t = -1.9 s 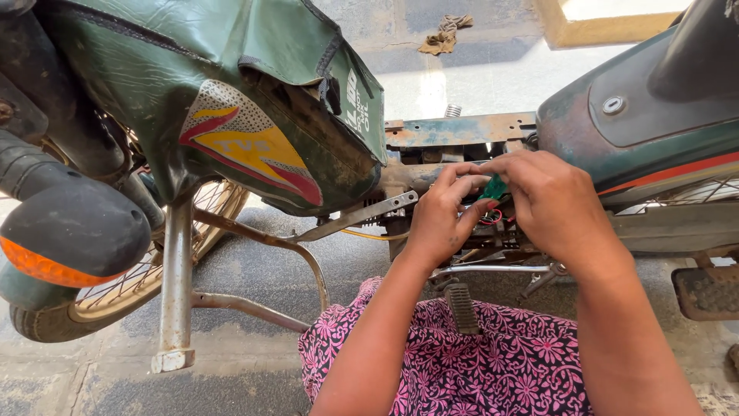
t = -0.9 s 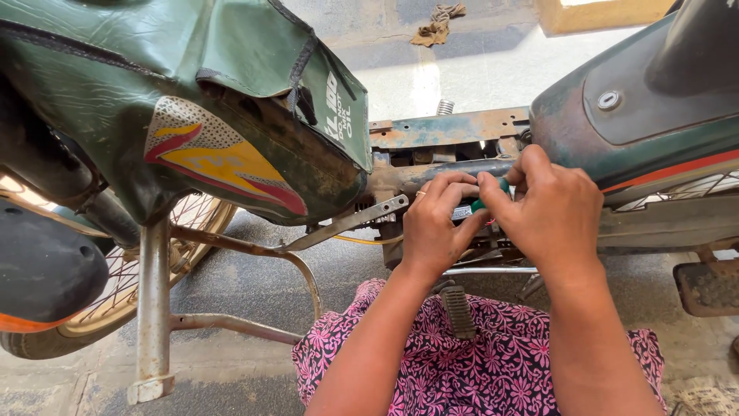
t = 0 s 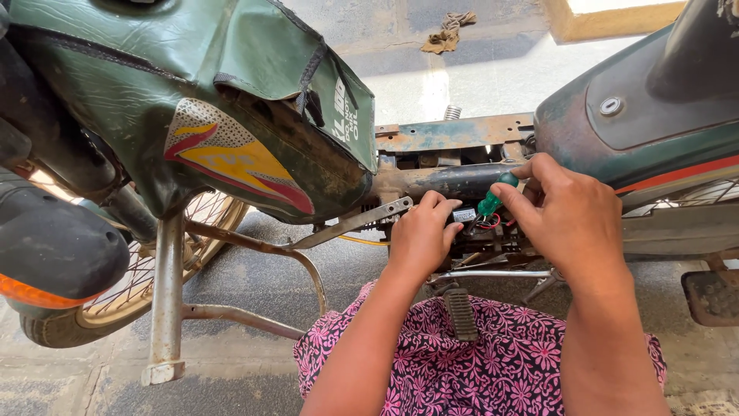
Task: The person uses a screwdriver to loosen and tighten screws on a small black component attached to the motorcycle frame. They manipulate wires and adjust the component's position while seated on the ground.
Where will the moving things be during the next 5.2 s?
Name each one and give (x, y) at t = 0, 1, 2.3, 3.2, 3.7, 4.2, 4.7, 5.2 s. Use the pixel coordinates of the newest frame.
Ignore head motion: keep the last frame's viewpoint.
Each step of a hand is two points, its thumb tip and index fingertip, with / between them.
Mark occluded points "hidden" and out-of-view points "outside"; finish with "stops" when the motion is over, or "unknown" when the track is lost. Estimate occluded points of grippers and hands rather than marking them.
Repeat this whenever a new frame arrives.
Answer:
green-handled screwdriver: (490, 203) (487, 201) (479, 190) (477, 190) (480, 200) (474, 193) (480, 191) (484, 208)
left hand: (460, 225)/(458, 201) (452, 219)/(458, 211) (483, 206)/(474, 183) (481, 206)/(473, 183) (485, 210)/(473, 182) (477, 204)/(469, 182) (479, 207)/(471, 187) (455, 230)/(448, 205)
right hand: (495, 189)/(521, 181) (491, 191)/(498, 172) (499, 176)/(513, 177) (493, 172)/(502, 172) (476, 184)/(498, 175) (484, 194)/(468, 169) (480, 191)/(494, 174) (482, 197)/(489, 178)

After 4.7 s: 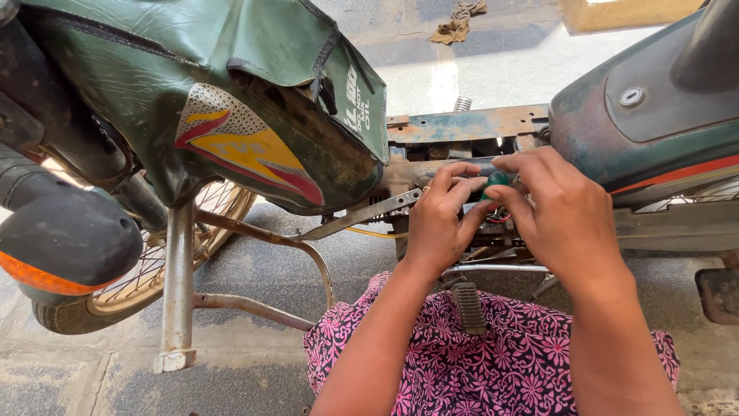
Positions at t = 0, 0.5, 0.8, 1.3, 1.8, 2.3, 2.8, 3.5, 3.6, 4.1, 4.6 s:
green-handled screwdriver: (493, 187) (496, 205) (499, 207) (495, 202) (496, 208) (500, 208) (493, 193) (491, 202) (494, 193) (497, 196) (488, 205)
left hand: (491, 203)/(483, 183) (463, 227)/(457, 201) (466, 216)/(454, 215) (467, 215)/(457, 214) (465, 214)/(456, 214) (470, 215)/(473, 200) (497, 207)/(488, 183) (496, 211)/(486, 191) (495, 208)/(486, 187) (500, 214)/(490, 190) (500, 213)/(483, 196)
right hand: (493, 188)/(509, 170) (495, 194)/(503, 174) (493, 192)/(518, 181) (491, 180)/(515, 172) (498, 184)/(534, 187) (505, 166)/(527, 195) (514, 176)/(527, 179) (489, 191)/(522, 195) (494, 197)/(511, 181) (502, 199)/(521, 189) (506, 207)/(487, 189)

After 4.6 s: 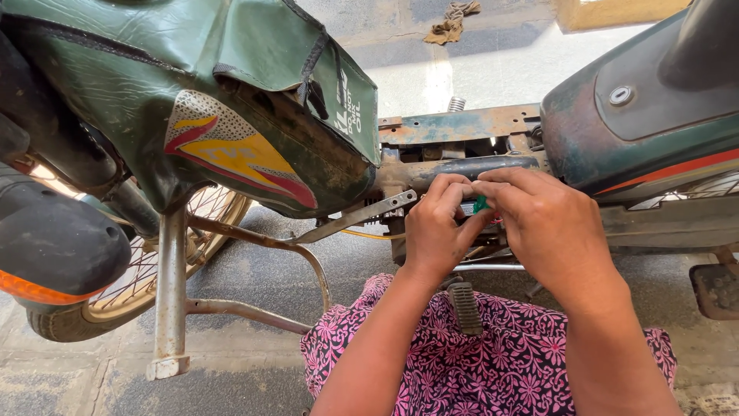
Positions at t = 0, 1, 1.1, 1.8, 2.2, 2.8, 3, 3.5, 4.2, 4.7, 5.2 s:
green-handled screwdriver: (482, 203) (487, 197) (485, 193) (483, 203) (485, 203) (489, 202) (494, 200) (484, 203) (498, 201) (508, 199) (488, 206)
left hand: (494, 211)/(476, 195) (492, 209)/(478, 189) (489, 208)/(476, 189) (486, 218)/(475, 193) (455, 223)/(462, 201) (459, 217)/(457, 210) (459, 217)/(457, 209) (459, 214)/(462, 209) (458, 214)/(461, 209) stops
right hand: (499, 205)/(480, 187) (482, 183)/(513, 180) (476, 188)/(503, 182) (491, 197)/(476, 175) (498, 197)/(487, 173) (489, 185)/(505, 167) (494, 181)/(521, 172) (483, 164)/(482, 184) (503, 154)/(487, 190) (587, 135)/(554, 184) (536, 143)/(518, 186)

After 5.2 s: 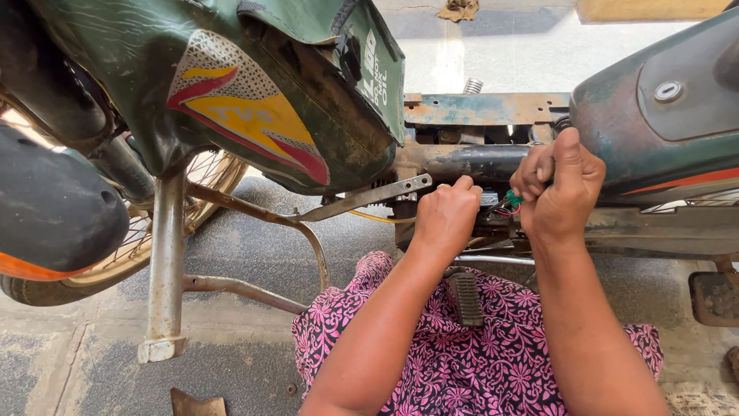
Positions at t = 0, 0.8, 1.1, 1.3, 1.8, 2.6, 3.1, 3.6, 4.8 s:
green-handled screwdriver: (514, 198) (508, 197) (507, 199) (513, 200) (510, 194) (501, 197) (522, 194) (515, 188) (498, 183)
left hand: (466, 204)/(469, 202) (466, 208)/(471, 200) (472, 209)/(474, 199) (476, 211)/(478, 196) (468, 209)/(476, 200) (504, 209)/(500, 182) (513, 203)/(511, 175) (513, 199)/(505, 184) (517, 189)/(493, 178)
right hand: (577, 134)/(548, 179) (561, 131)/(540, 175) (566, 141)/(538, 180) (591, 148)/(551, 178) (537, 136)/(525, 171) (538, 131)/(518, 175) (600, 142)/(557, 173) (523, 139)/(506, 160) (511, 170)/(506, 143)

